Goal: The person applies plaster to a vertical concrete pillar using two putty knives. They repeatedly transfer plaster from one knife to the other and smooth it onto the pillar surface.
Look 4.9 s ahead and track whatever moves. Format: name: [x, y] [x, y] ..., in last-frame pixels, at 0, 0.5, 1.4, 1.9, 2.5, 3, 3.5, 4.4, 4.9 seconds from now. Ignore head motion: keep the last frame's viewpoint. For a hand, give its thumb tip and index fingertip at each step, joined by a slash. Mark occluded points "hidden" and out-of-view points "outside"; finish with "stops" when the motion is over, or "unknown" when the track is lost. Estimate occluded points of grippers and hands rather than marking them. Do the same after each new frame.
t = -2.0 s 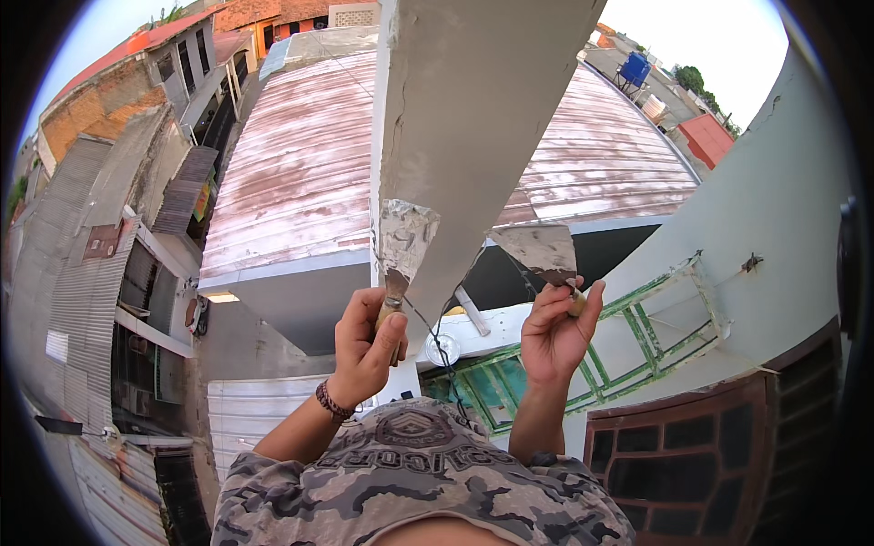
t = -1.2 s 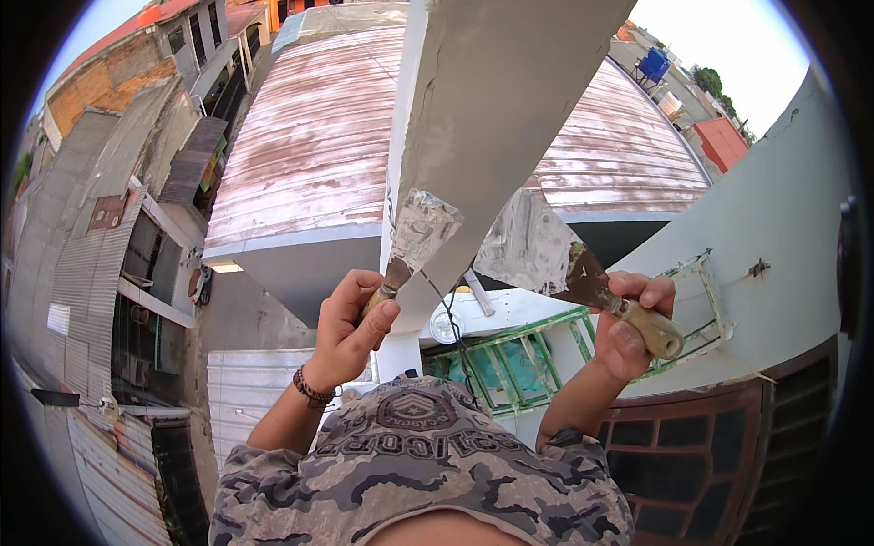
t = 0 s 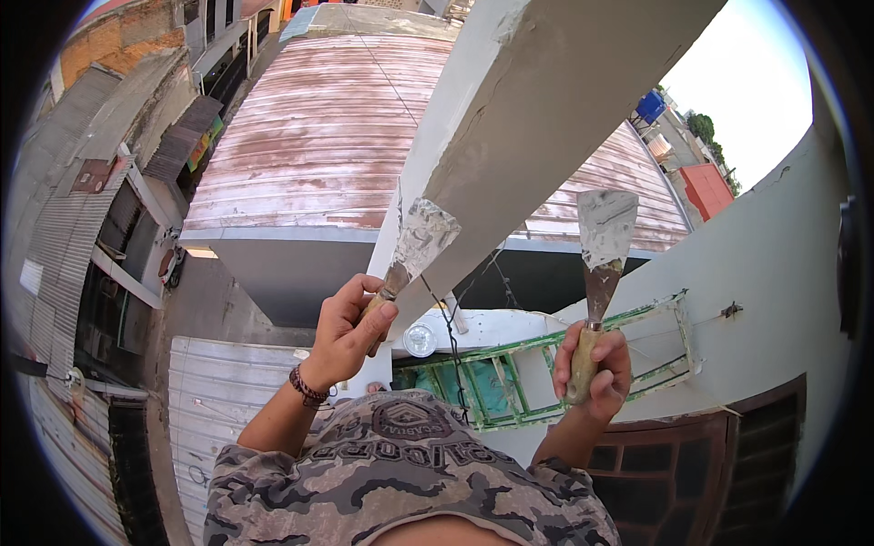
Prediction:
narrow putty knife with wooden handle: [400, 273] [375, 284] [353, 281] [350, 272] [343, 285] [334, 277] [305, 260] [353, 287] [345, 273]
wide putty knife with pale handle: [599, 287] [488, 289] [448, 305] [481, 286] [462, 305] [454, 309] [455, 317] [420, 295] [399, 307]
left hand: [392, 306]/[391, 300] [365, 316]/[359, 298] [338, 302]/[330, 286] [348, 299]/[333, 284] [324, 295]/[310, 279] [305, 284]/[296, 266] [296, 278]/[279, 263] [359, 320]/[337, 311] [359, 308]/[337, 305]
right hand: [604, 390]/[598, 339] [510, 338]/[484, 301] [481, 349]/[464, 326] [505, 331]/[487, 306] [507, 344]/[478, 324] [496, 333]/[454, 329] [484, 335]/[452, 346] [453, 324]/[415, 318] [434, 341]/[401, 335]

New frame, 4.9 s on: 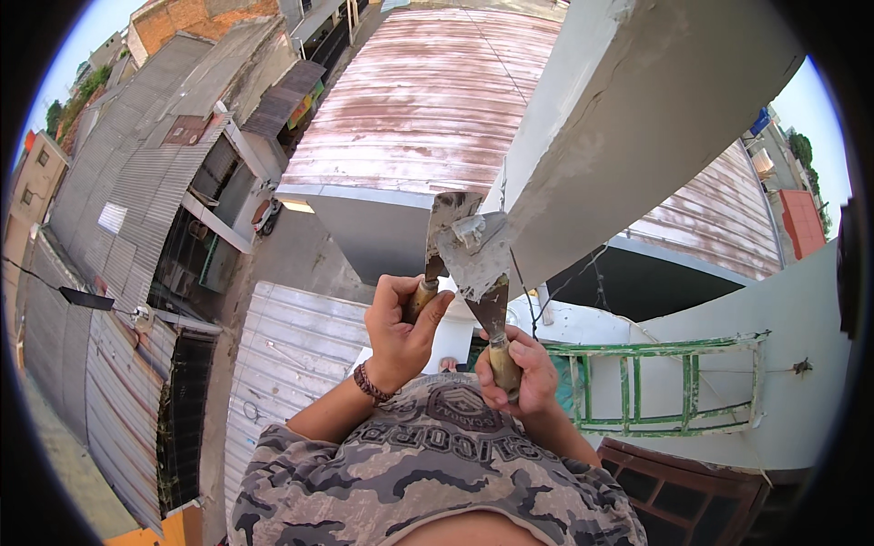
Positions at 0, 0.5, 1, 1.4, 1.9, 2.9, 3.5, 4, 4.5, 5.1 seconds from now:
narrow putty knife with wooden handle: [436, 257] [431, 253] [453, 266] [438, 253] [498, 118] [560, 19] [574, 53] [567, 87] [565, 36] [558, 1]
wide putty knife with pale handle: [488, 300] [500, 296] [545, 269] [609, 280] [652, 264] [680, 293] [682, 298] stops
left hand: [445, 295]/[423, 288] [441, 289]/[418, 283] [451, 303]/[430, 294] [436, 279]/[437, 273] [487, 163]/[481, 154] [537, 35]/[523, 47] [554, 96]/[546, 74] [544, 133]/[538, 97] [542, 65]/[542, 65] [533, 14]/[508, 38]
right hand: [516, 343]/[483, 330] [529, 338]/[492, 326] [565, 316]/[529, 299] [625, 328]/[589, 309] [662, 323]/[631, 288] [681, 343]/[662, 311] [682, 346]/[665, 315] [684, 351]/[669, 322] [682, 350]/[668, 319] [678, 347]/[663, 318]

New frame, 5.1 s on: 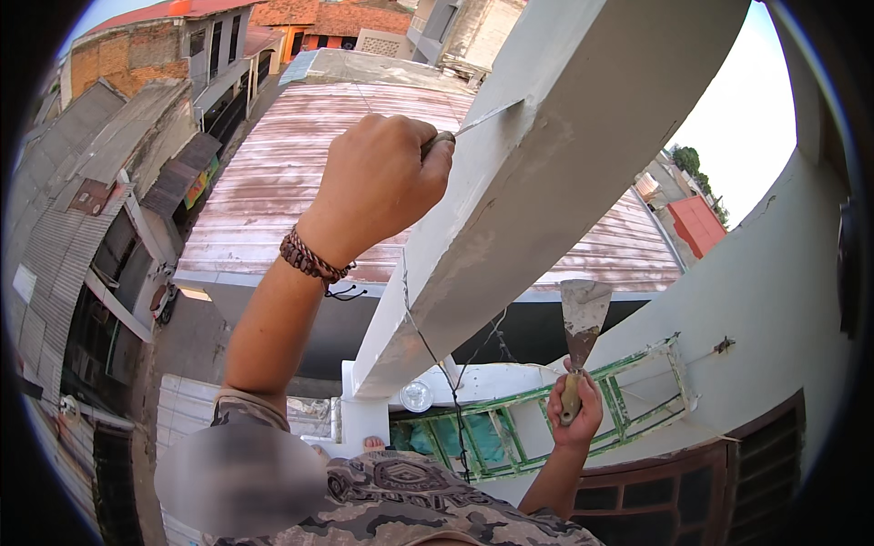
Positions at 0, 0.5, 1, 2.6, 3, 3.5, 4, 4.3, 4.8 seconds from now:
narrow putty knife with wooden handle: [464, 130] [450, 140] [471, 137] [509, 223] [514, 135] [499, 159] [517, 154] [489, 178] [475, 183]
left hand: [443, 144]/[419, 164] [430, 158]/[405, 181] [454, 152]/[429, 159] [467, 274]/[480, 236] [464, 187]/[499, 157] [455, 212]/[479, 185] [477, 202]/[497, 179] [455, 228]/[467, 209] [437, 232]/[456, 213]

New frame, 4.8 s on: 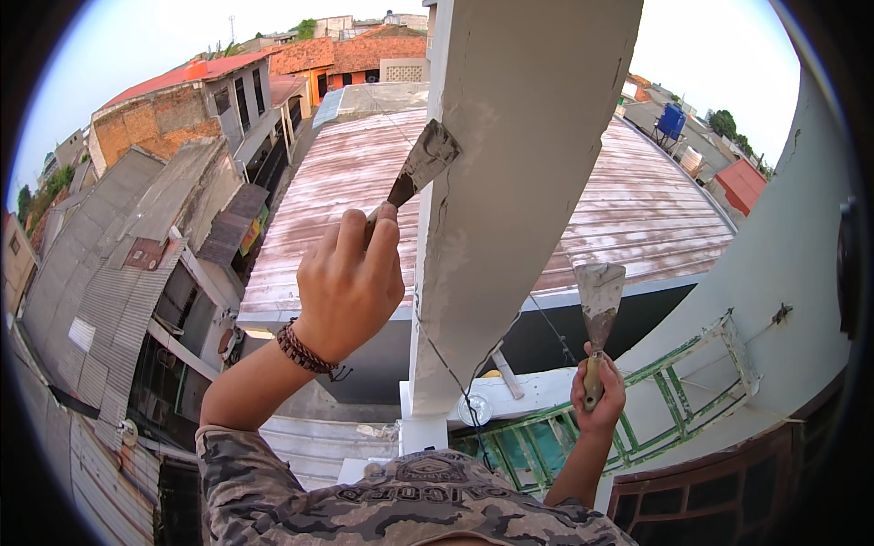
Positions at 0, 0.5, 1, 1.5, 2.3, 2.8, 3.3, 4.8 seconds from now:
narrow putty knife with wooden handle: [403, 188] [399, 196] [424, 205] [450, 191] [442, 190] [403, 195] [403, 175] [404, 179]
left hand: [379, 239]/[387, 219] [386, 241]/[384, 222] [440, 246]/[422, 236] [477, 235]/[462, 229] [472, 244]/[446, 228] [409, 235]/[389, 216] [408, 215]/[390, 196] [409, 214]/[390, 195]

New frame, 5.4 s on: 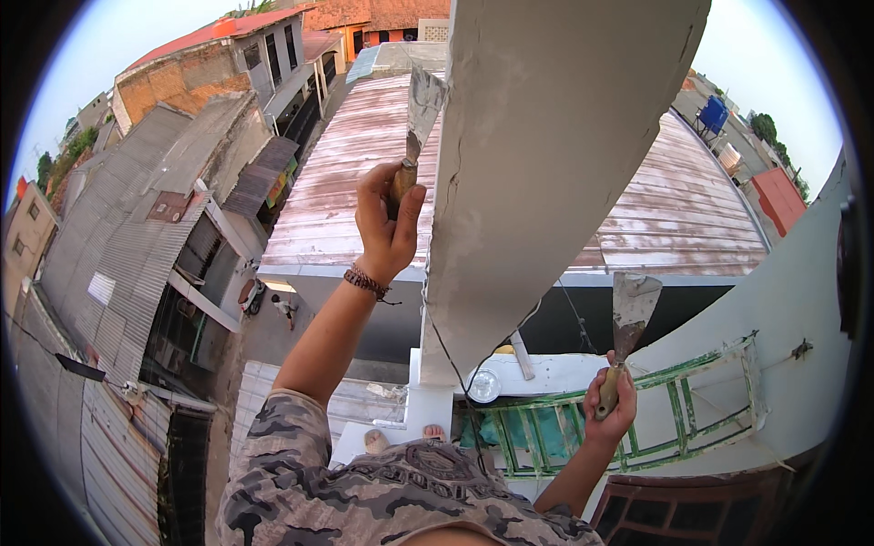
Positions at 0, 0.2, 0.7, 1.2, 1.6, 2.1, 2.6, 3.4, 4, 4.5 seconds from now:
narrow putty knife with wooden handle: [414, 145] [417, 150] [391, 159] [386, 172] [402, 163] [414, 191] [415, 201] [395, 180] [373, 236] [394, 302]
wide putty knife with pale handle: [624, 341] [623, 341] [624, 340] [621, 341] [619, 341] [618, 347] [613, 348] [616, 341] [625, 340] [606, 338]
left hand: [419, 189]/[396, 164] [423, 196]/[398, 170] [402, 202]/[377, 182] [396, 210]/[376, 193] [405, 206]/[390, 190] [410, 243]/[400, 232] [410, 248]/[405, 236] [376, 210]/[374, 202] [350, 273]/[347, 261] [378, 339]/[390, 328]
right hand: [629, 374]/[611, 351] [629, 373]/[611, 352] [626, 376]/[611, 355] [625, 376]/[608, 354] [624, 377]/[607, 354] [622, 381]/[606, 358] [619, 382]/[601, 362] [621, 377]/[604, 355] [629, 378]/[611, 355] [611, 389]/[593, 355]

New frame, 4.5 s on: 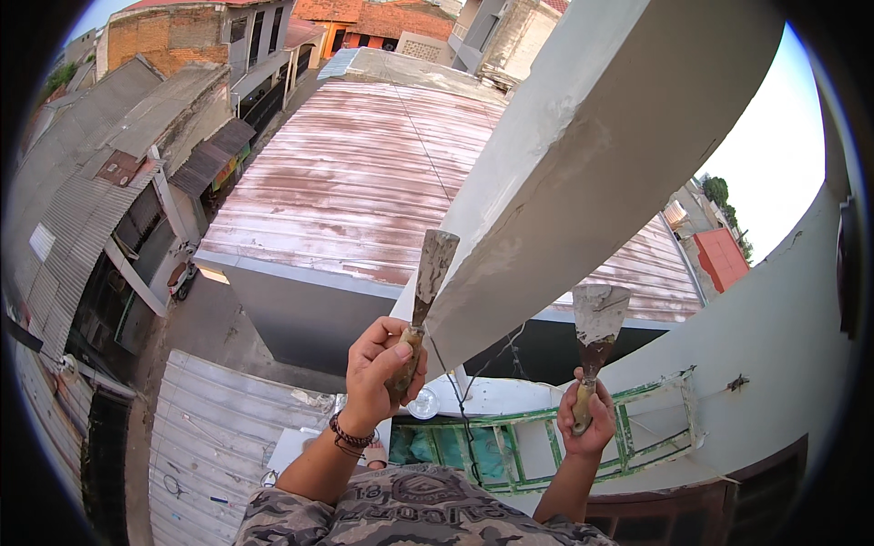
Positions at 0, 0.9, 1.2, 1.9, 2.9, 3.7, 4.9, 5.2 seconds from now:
narrow putty knife with wooden handle: [421, 308] [406, 333] [401, 363] [395, 380] [554, 260] [569, 214] [566, 206] [579, 230]
wide putty knife with pale handle: [593, 355] [493, 348] [430, 356] [375, 371] [338, 367] [359, 352] stops
left hand: [403, 344]/[411, 335] [386, 367]/[412, 361] [386, 388]/[407, 374] [396, 401]/[413, 397] [335, 384]/[351, 391] [356, 367]/[370, 375] stops
right hand: [598, 396]/[579, 369] [505, 395]/[482, 366] [439, 408]/[434, 381] [411, 437]/[389, 433] [564, 284]/[574, 261] [589, 248]/[584, 221] [587, 243]/[587, 213] [601, 273]/[600, 236]

